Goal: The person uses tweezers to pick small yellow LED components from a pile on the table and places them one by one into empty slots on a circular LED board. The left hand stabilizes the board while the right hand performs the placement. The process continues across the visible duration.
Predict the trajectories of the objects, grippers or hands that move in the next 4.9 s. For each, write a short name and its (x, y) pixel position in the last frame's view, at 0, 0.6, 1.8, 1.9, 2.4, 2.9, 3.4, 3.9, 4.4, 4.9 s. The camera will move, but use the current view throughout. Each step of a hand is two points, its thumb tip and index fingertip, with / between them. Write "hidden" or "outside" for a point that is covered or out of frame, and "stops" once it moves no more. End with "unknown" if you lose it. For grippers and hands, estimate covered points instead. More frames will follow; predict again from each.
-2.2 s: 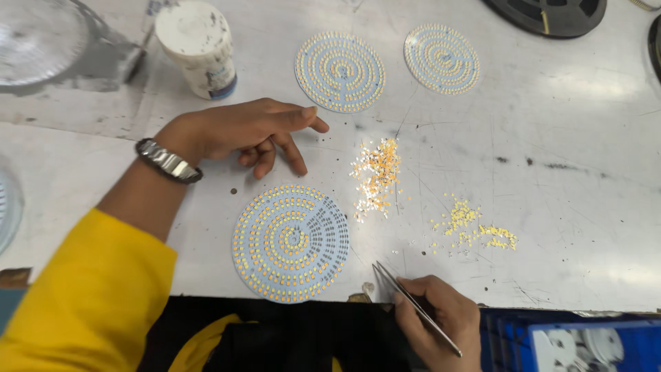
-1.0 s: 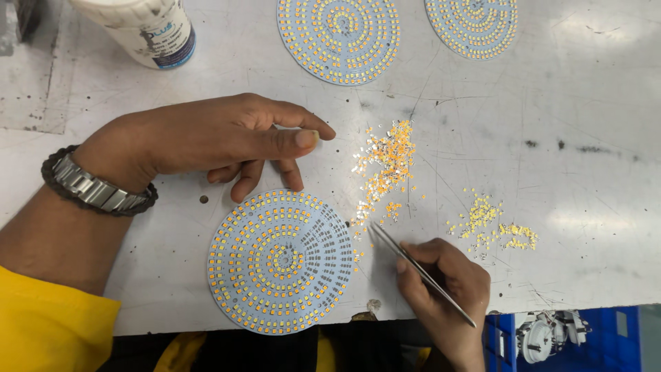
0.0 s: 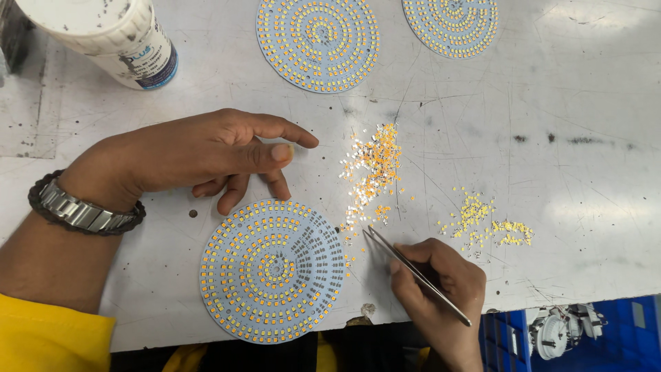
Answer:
metal tweezers: (418, 276) (421, 292) (448, 317) (473, 316) (481, 294) (476, 293) (472, 289) (394, 314) (377, 320) (458, 266)
tiny yellow LED chip: hidden hidden hidden hidden hidden hidden (430, 237) (331, 270) (317, 277) hidden
left hand: (294, 153)/(318, 142) (293, 156)/(317, 142) (292, 166)/(309, 145) (287, 161)/(308, 146) (289, 160)/(302, 146) (292, 162)/(295, 143) (292, 164)/(303, 145) (311, 164)/(324, 146) (309, 163)/(324, 147) (306, 173)/(320, 150)
right hand: (396, 259)/(405, 251) (392, 274)/(396, 268) (424, 300)/(430, 298) (453, 292)/(461, 291) (464, 276)/(469, 271) (458, 274)/(463, 269) (457, 275)/(463, 267) (370, 300)/(379, 294) (347, 308)/(357, 298) (438, 249)/(439, 247)

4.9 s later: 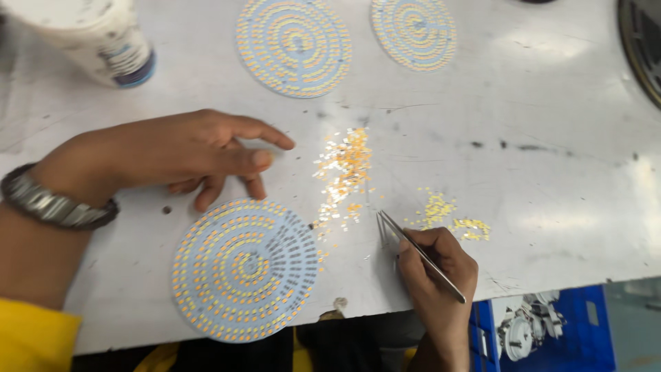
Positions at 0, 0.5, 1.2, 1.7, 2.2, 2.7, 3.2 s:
metal tweezers: (422, 256) (446, 237) (452, 236) (440, 235) (361, 305) (348, 320) (487, 241)
tiny yellow LED chip: hidden hidden hidden (412, 191) (294, 281) (289, 286) hidden
left hand: (277, 165)/(292, 148) (267, 169)/(282, 148) (280, 167)/(295, 150) (281, 172)/(297, 156) (299, 184)/(312, 171) (297, 185)/(310, 166) (293, 188)/(306, 169)
right hand: (404, 241)/(406, 239) (432, 220)/(431, 220) (438, 221)/(440, 219) (428, 221)/(428, 219) (338, 307)/(342, 289) (324, 311)/(329, 299) (497, 253)/(475, 256)

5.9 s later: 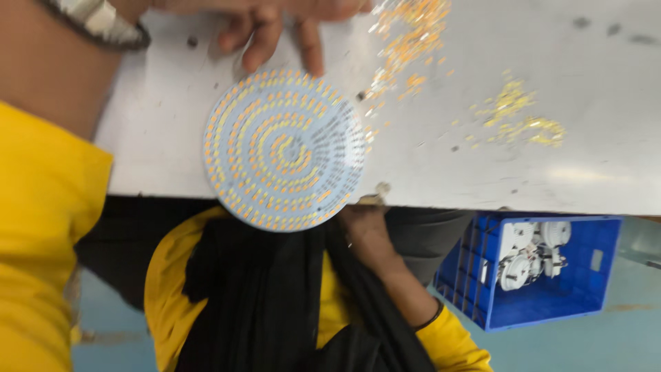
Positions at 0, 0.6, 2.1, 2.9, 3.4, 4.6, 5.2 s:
metal tweezers: hidden (475, 215) (613, 102) (488, 57) (514, 71) (544, 103) (563, 162)
pile of yellow LED chips: (516, 115) (516, 115) (516, 115) (457, 114) (450, 117) (459, 115) (465, 104)
left hand: (351, 14)/outside (360, 24)/(357, 14) (338, 45)/(333, 25) (362, 21)/(354, 8) (362, 22)/(354, 10) (360, 32)/(352, 16) (361, 25)/(357, 9)
right hand: (342, 222)/(338, 216) (438, 202)/(457, 210) (605, 98)/(603, 74) (516, 63)/(470, 62) (531, 79)/(504, 63) (560, 124)/(521, 110) (563, 191)/(564, 146)

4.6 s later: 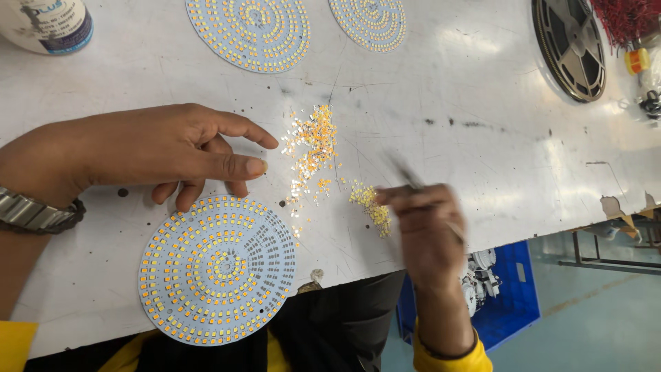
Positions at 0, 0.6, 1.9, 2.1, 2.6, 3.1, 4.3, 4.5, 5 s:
metal tweezers: (423, 194) (450, 231) (394, 220) (389, 215) (393, 236) (352, 308) (376, 282) (393, 280) (391, 269)
tiny yellow LED chip: hidden hidden hidden (349, 176) (342, 196) (291, 275) hidden hidden hidden
left hand: (280, 172)/(273, 147) (281, 168)/(276, 141) (285, 168)/(279, 147) (284, 170)/(277, 147) (282, 163)/(281, 140) (288, 159)/(283, 146) (280, 169)/(282, 142) (277, 173)/(275, 145) (277, 174)/(273, 144)
right hand: (437, 208)/(411, 201) (455, 253)/(447, 219) (374, 203)/(380, 197) (368, 199)/(375, 192) (364, 221)/(370, 215) (319, 293)/(329, 286) (363, 277)/(368, 267) (374, 266)/(383, 265) (374, 261)/(385, 260)

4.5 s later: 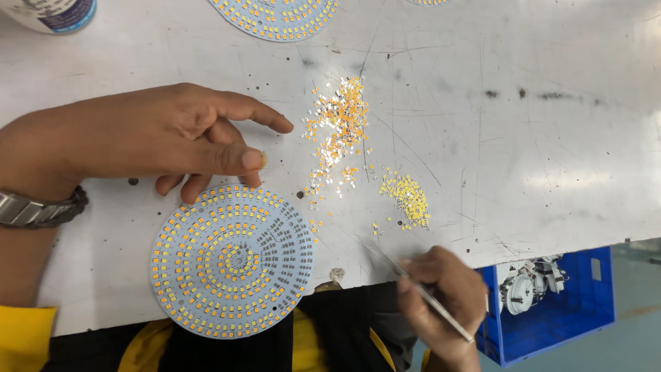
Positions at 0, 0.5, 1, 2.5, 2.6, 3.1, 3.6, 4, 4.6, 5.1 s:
metal tweezers: (421, 291) (420, 277) (416, 285) (352, 352) (352, 353) (407, 327) (427, 277) (426, 278) (359, 345) (391, 331)
tiny yellow LED chip: hidden (372, 228) (360, 244) (299, 298) (299, 299) hidden hidden hidden hidden hidden
tiny yellow LED chip: hidden hidden hidden hidden hidden hidden hidden (385, 222) (303, 296) hidden
right hand: (399, 273)/(410, 272) (401, 266)/(414, 265) (400, 276)/(412, 269) (334, 337)/(346, 334) (331, 337)/(343, 334) (384, 298)/(400, 304) (411, 263)/(424, 267) (411, 265)/(423, 270) (336, 331)/(353, 327) (374, 301)/(387, 309)

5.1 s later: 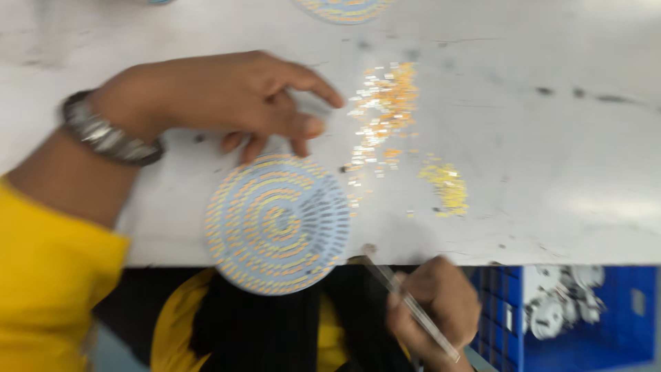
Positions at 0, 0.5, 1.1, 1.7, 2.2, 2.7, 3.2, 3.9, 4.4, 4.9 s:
metal tweezers: (412, 308) (444, 274) (440, 277) (430, 293) (382, 309) (428, 280) (457, 265) (438, 265) (411, 289) (389, 297)
tiny yellow LED chip: (410, 213) (410, 213) (403, 224) (378, 243) (323, 265) hidden hidden hidden hidden hidden
tiny yellow LED chip: hidden hidden hidden hidden hidden hidden hidden (395, 213) (351, 248) (333, 256)
right hand: (397, 278)/(410, 287) (427, 258)/(443, 262) (422, 263)/(437, 265) (409, 274)/(423, 276) (360, 293)/(377, 296) (409, 260)/(419, 266) (445, 247)/(457, 251) (420, 249)/(437, 250) (391, 272)/(405, 274) (366, 281)/(382, 282)

